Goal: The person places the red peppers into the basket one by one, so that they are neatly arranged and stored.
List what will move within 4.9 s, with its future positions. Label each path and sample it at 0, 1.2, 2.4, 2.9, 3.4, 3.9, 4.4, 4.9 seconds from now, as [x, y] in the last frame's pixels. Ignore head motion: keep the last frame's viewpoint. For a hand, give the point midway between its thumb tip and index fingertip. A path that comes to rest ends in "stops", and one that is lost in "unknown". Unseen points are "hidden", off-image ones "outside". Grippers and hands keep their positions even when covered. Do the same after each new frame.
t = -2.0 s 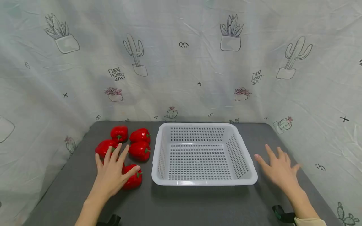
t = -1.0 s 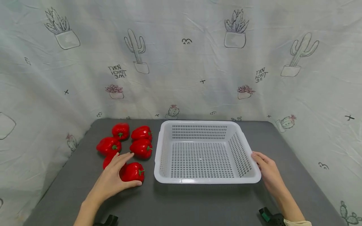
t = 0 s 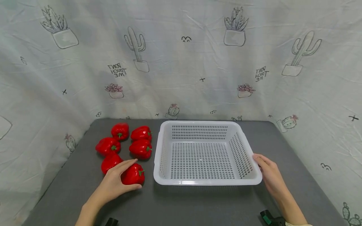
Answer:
red bell pepper: [134, 175] [130, 167] [182, 135] [204, 132] [219, 133] [224, 137] stops
left hand: [136, 174] [131, 165] [183, 134] [202, 128] [217, 129] [221, 134] [222, 136] [223, 137]

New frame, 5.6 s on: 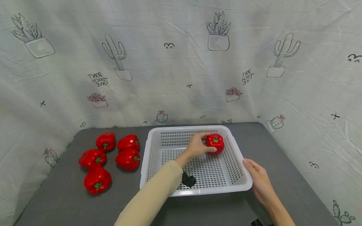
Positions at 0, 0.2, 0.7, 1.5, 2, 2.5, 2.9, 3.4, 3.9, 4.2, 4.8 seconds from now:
red bell pepper: [98, 180] [98, 180] [98, 180] [98, 180] [99, 180] [102, 182] [104, 182] [104, 181] [104, 180] [104, 178] [104, 176]
left hand: [213, 142] [213, 142] [215, 139] [115, 160] [96, 175] [102, 182] [103, 184] [103, 182] [102, 180] stops

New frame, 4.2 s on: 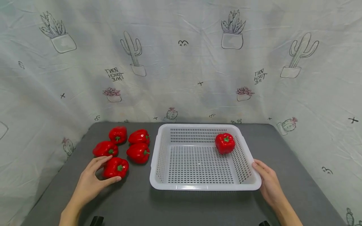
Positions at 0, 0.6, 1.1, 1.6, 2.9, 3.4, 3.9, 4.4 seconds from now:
red bell pepper: [116, 168] [116, 166] [118, 166] [115, 160] [133, 155] [145, 148] [166, 140] [188, 130]
left hand: [112, 169] [113, 167] [114, 166] [108, 160] [125, 155] [138, 148] [161, 140] [184, 130]

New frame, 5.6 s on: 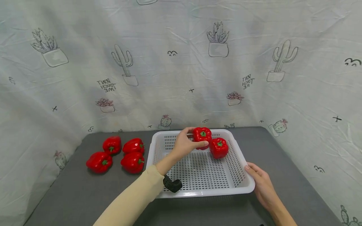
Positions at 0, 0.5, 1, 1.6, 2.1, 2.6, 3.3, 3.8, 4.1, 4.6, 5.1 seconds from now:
red bell pepper: [202, 137] [202, 142] [202, 144] [202, 147] stops
left hand: [200, 135] [199, 140] [200, 143] [200, 145] [199, 146] [199, 146] [199, 147] [196, 144] [175, 137] [100, 159] [93, 163]

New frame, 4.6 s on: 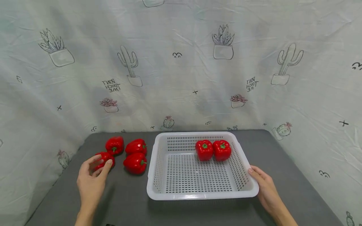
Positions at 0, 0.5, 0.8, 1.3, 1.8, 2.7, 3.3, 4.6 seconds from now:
red bell pepper: [103, 161] [104, 161] [103, 162] [102, 161] [103, 161] [104, 161] [101, 158] [104, 148]
left hand: [103, 159] [97, 163] [96, 164] [98, 162] [99, 160] [101, 161] [96, 156] [100, 148]

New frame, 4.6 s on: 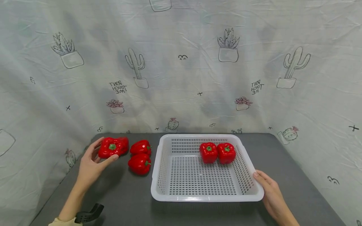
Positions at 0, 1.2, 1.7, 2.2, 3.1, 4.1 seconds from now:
red bell pepper: [110, 148] [132, 154] [159, 151] [176, 150] [185, 153] [186, 153]
left hand: [106, 147] [130, 152] [157, 151] [175, 149] [184, 149] [186, 152]

